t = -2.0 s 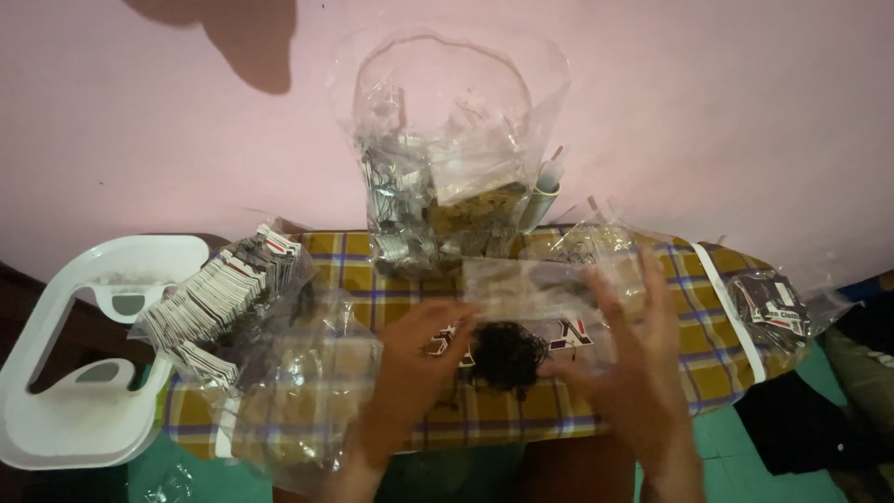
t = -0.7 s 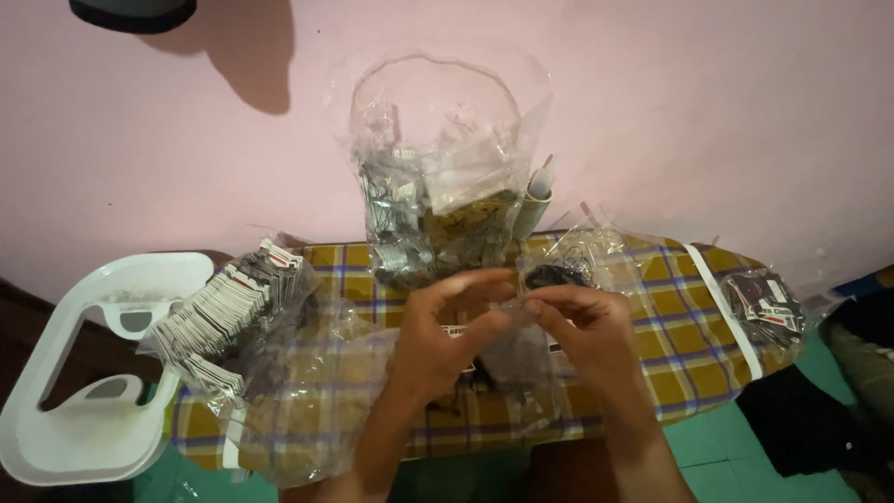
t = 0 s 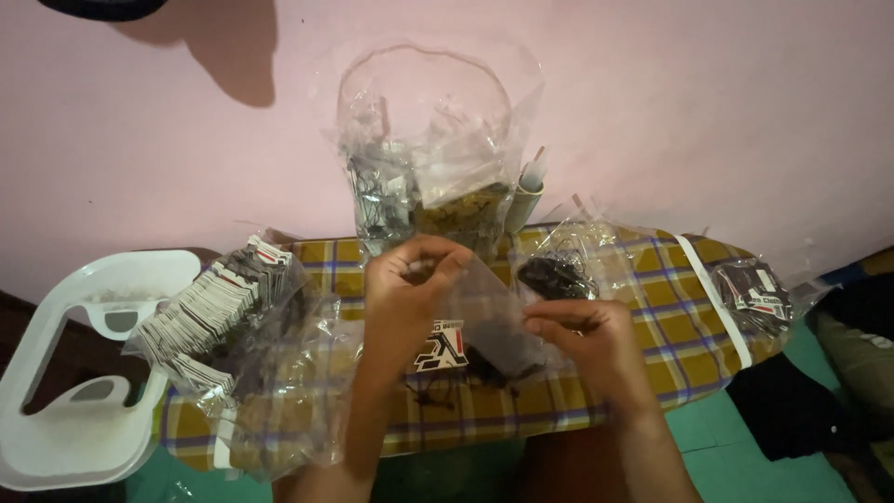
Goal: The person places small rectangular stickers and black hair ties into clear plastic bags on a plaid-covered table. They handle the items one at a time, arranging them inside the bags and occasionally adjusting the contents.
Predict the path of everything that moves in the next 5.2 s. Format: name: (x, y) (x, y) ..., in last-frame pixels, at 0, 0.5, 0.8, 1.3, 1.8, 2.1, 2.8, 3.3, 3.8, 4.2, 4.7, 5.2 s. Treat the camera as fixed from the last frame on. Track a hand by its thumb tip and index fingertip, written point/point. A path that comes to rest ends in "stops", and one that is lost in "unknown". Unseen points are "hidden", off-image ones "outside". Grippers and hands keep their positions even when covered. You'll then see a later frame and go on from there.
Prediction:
small clear plastic bag: (492, 310) (505, 304) (505, 307) (502, 292) (490, 304) (478, 320) (448, 130) (455, 151) (462, 174) (462, 167) stops
K-shaped logo tag: (554, 336) (554, 336) (554, 336) (554, 336) (554, 336) (554, 336) (554, 336) (554, 336) (554, 336) (554, 336) (554, 336) (584, 350)
left hand: (468, 259)/(469, 253) (485, 313)/(479, 298) (473, 308)/(473, 297) (476, 318)/(474, 298) (462, 309)/(459, 302) (442, 320)/(445, 310) (376, 199)/(397, 132) (438, 218)/(444, 149) (418, 206)/(413, 178) (441, 208)/(433, 160) (545, 412)/(495, 338) (423, 371)/(430, 362)
right hand: (527, 326)/(526, 309) (534, 308)/(538, 293) (538, 315)/(555, 311) (536, 322)/(541, 304) (527, 317)/(527, 312) (516, 312)/(514, 289) (430, 73)/(419, 82) (442, 119)/(421, 115) (452, 164)/(450, 149) (444, 122)/(419, 130) (585, 315)/(556, 298) (596, 364)/(578, 337)

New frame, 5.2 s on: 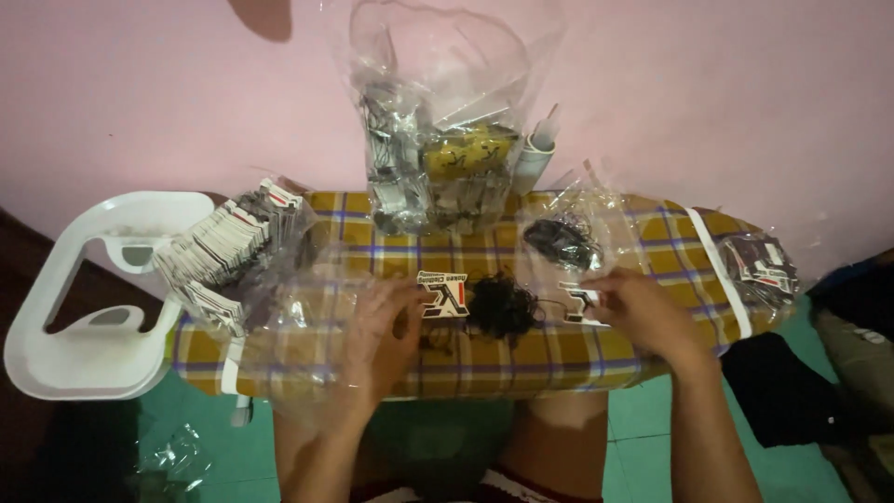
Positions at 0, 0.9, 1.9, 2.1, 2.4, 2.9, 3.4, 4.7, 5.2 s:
pile of black string ties: (501, 307) (490, 311) (513, 249) stops
K-shaped logo tag: (584, 303) (598, 305) (601, 304) (613, 308) (461, 308) (434, 275) (463, 275) (488, 286) (441, 263)
left hand: (424, 308)/(431, 299) (461, 314)/(461, 308) (443, 284)/(439, 248) (438, 281)/(433, 254) (461, 324)/(461, 283) (431, 273)/(427, 240) (486, 305)/(487, 279) (506, 307)/(508, 302) (460, 266)/(462, 257)
right hand: (594, 316)/(579, 291) (485, 330)/(479, 294) (596, 321)/(614, 284) (625, 315)/(633, 298) (490, 315)/(491, 301) (521, 310)/(519, 301) (531, 304)/(527, 295) (520, 308)/(515, 310) (567, 300)/(552, 316)

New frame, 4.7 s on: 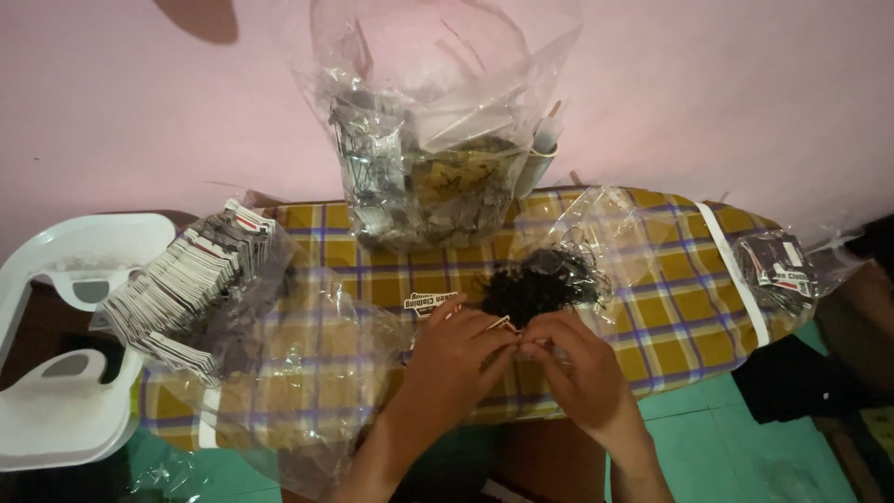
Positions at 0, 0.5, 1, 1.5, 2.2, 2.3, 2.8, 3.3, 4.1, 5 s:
K-shaped logo tag: (494, 324) (440, 307) (450, 312) (447, 319) (465, 333) (465, 333) (470, 335) (463, 330) (425, 295) (443, 314)
left hand: (516, 346)/(517, 340) (462, 307)/(464, 295) (461, 307)/(467, 290) (458, 319)/(429, 269) (477, 336)/(478, 309) (475, 336)/(478, 309) (481, 342)/(481, 312) (472, 334)/(468, 314) (426, 295)/(428, 274) (439, 305)/(440, 285)
right hand: (531, 345)/(524, 344) (583, 336)/(566, 352) (566, 336)/(565, 355) (494, 334)/(492, 327) (499, 339)/(498, 341) (498, 343)/(496, 338) (497, 339)/(495, 336) (482, 341)/(470, 335) (469, 369)/(468, 376) (437, 413)/(463, 415)

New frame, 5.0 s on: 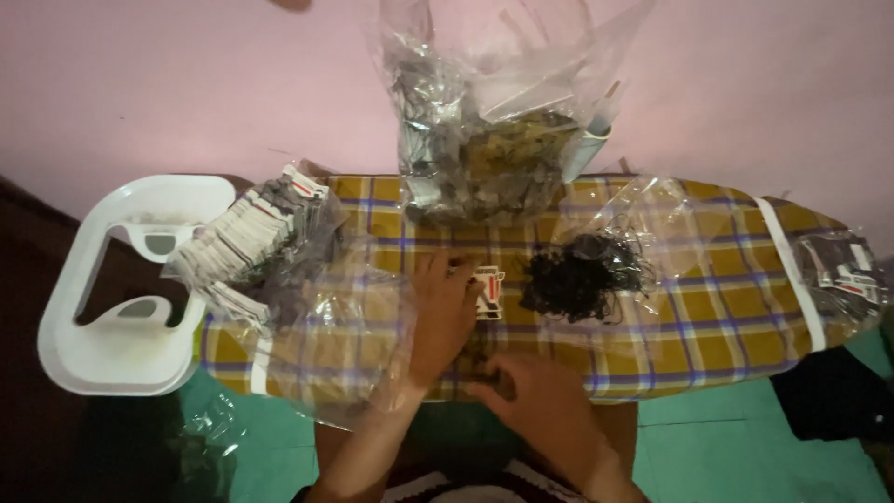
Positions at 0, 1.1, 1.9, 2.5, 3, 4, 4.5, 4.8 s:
pile of black string ties: (567, 282) (567, 282) (567, 282) (572, 282) (575, 282) (626, 278) stops
small clear bag of logo tags: (844, 274) (844, 274) (841, 273) (591, 281) (438, 275) (421, 271) (433, 270) (425, 269)
left hand: (478, 283)/(480, 263) (522, 323)/(518, 309) (521, 325)/(523, 305) (547, 329)/(529, 260) (414, 254)/(413, 232) (408, 260)/(400, 235) (400, 257)/(411, 240) (392, 261)/(404, 242)
right hand: (471, 386)/(496, 391) (642, 309)/(642, 292) (869, 255)/(874, 252) (637, 243)/(652, 258) (567, 300)/(563, 278) (496, 312)/(483, 301) (469, 285)/(470, 276) (517, 290)/(514, 287)

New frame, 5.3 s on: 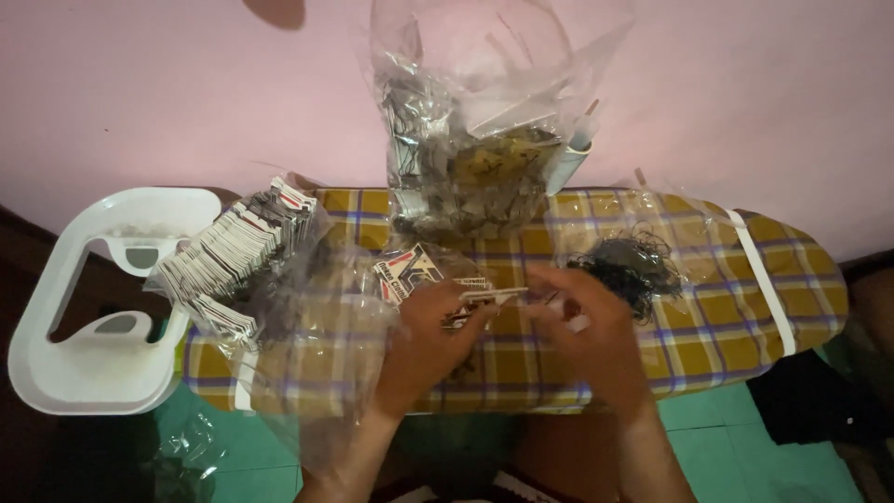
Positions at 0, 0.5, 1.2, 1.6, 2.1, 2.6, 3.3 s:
pile of black string ties: (612, 279) (612, 279) (612, 279) (612, 279) (612, 279) (612, 279) (576, 302)
K-shaped logo tag: (489, 296) (478, 285) (490, 295) (499, 304) (507, 298) (511, 305) (490, 260)
left hand: (502, 313)/(488, 305) (498, 293)/(483, 285) (507, 292)/(481, 306) (519, 306)/(502, 311) (525, 306)/(512, 293) (530, 311)/(516, 300) (507, 264)/(489, 259)
right hand: (528, 306)/(521, 281) (546, 313)/(543, 310) (519, 302)/(520, 293) (523, 311)/(537, 297) (517, 309)/(506, 301) (523, 318)/(527, 317) (575, 302)/(572, 297)

